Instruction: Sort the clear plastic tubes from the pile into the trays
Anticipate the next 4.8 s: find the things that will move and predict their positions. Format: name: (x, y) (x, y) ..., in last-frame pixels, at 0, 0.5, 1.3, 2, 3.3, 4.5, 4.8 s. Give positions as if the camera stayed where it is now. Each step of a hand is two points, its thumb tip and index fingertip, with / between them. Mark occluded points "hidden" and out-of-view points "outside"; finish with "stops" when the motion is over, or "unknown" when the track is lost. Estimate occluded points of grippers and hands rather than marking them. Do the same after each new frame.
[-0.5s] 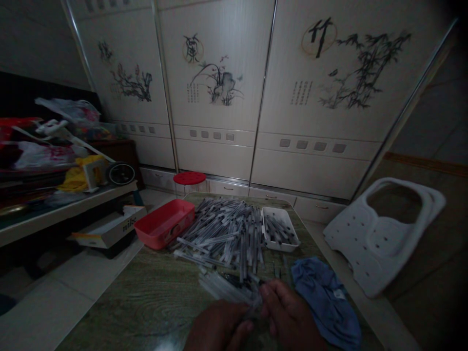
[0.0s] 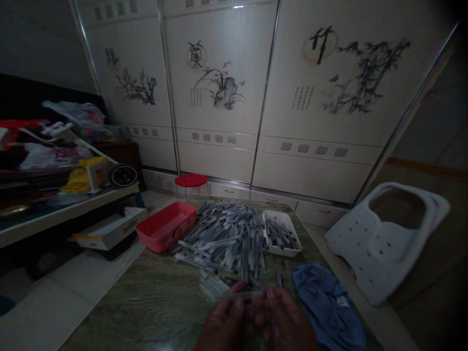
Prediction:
clear plastic pen tube: (245, 295) (237, 298) (240, 299) (243, 299) (234, 297) (219, 287) (197, 277)
left hand: (238, 295)/(244, 292) (230, 291)/(237, 295) (230, 290)/(237, 296) (232, 290)/(238, 296) (245, 302)/(246, 298) (221, 279)/(225, 290) (208, 271)/(209, 282)

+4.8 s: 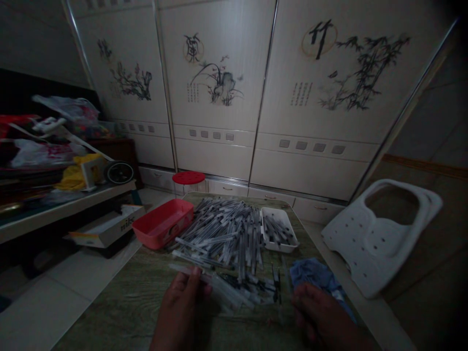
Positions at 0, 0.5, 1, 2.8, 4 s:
clear plastic pen tube: (193, 273) (225, 297) (236, 293) hidden hidden
left hand: (204, 267)/(205, 278) (236, 290)/(231, 287) (248, 298)/(243, 292) (192, 288)/(196, 284) (186, 280)/(192, 281)
right hand: (293, 295)/(296, 309) (290, 298)/(292, 310) (251, 321)/(250, 325) (241, 273)/(241, 280) (215, 252)/(216, 258)

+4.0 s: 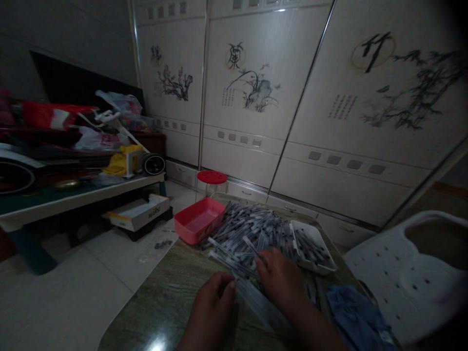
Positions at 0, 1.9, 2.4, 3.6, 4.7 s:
clear plastic pen tube: (255, 251) (261, 291) (268, 300) (286, 312) (282, 308)
left hand: (236, 282)/(238, 284) (261, 283)/(260, 295) (272, 290)/(269, 300) (287, 304)/(282, 304) (287, 301)/(283, 310)
right hand: (259, 259)/(257, 265) (329, 316)/(317, 311) (326, 313)/(314, 314) unknown

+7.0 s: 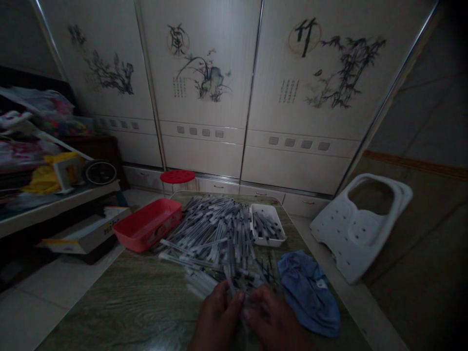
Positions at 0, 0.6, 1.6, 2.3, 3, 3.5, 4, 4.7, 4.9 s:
clear plastic pen tube: (233, 290) (217, 289) hidden hidden hidden hidden hidden hidden hidden
clear plastic pen tube: hidden hidden (205, 246) (201, 288) (208, 290) (211, 290) (209, 286) (198, 283) (198, 283)
left hand: (243, 290)/(242, 283) (209, 274)/(210, 271) (177, 277)/(181, 275) (193, 280)/(200, 287) (204, 281)/(207, 296) (206, 281)/(209, 296) (210, 280)/(210, 296) (205, 276)/(203, 291) (205, 278)/(204, 290)
right hand: (250, 308)/(251, 306) (269, 284)/(269, 282) (224, 247)/(222, 248) (227, 289)/(220, 313) unknown

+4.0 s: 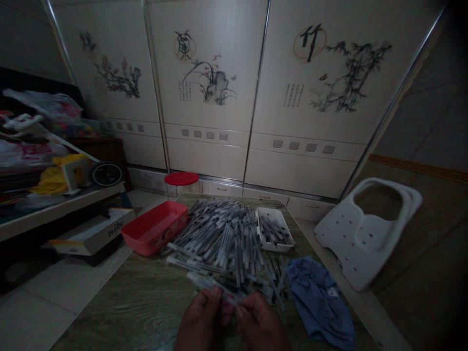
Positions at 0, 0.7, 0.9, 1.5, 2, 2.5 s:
clear plastic pen tube: (221, 292) (209, 289) (208, 289) (193, 284) (210, 286) (254, 301)
left hand: (222, 287)/(222, 303) (216, 283)/(214, 298) (216, 284)/(215, 297) (202, 283)/(203, 288) (214, 282)/(220, 283) (254, 322)/(255, 317)
right hand: (239, 305)/(238, 319) (258, 294)/(254, 297) (265, 291)/(261, 283) (274, 299)/(276, 312) (288, 289)/(292, 304) (270, 278)/(265, 304)

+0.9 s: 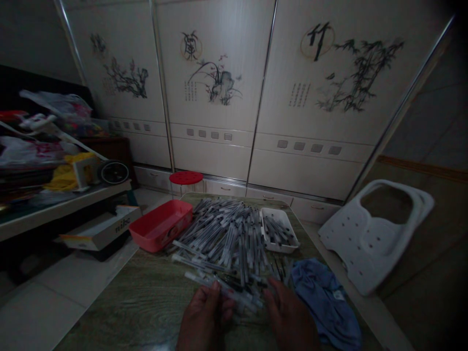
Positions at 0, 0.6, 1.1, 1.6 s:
clear plastic pen tube: (214, 287) (199, 281) (215, 284) (260, 300)
left hand: (221, 282)/(220, 294) (207, 280)/(209, 286) (220, 279)/(225, 281) (260, 321)/(260, 316)
right hand: (269, 291)/(266, 282) (279, 299)/(281, 312) (293, 289)/(297, 305) (275, 278)/(270, 303)

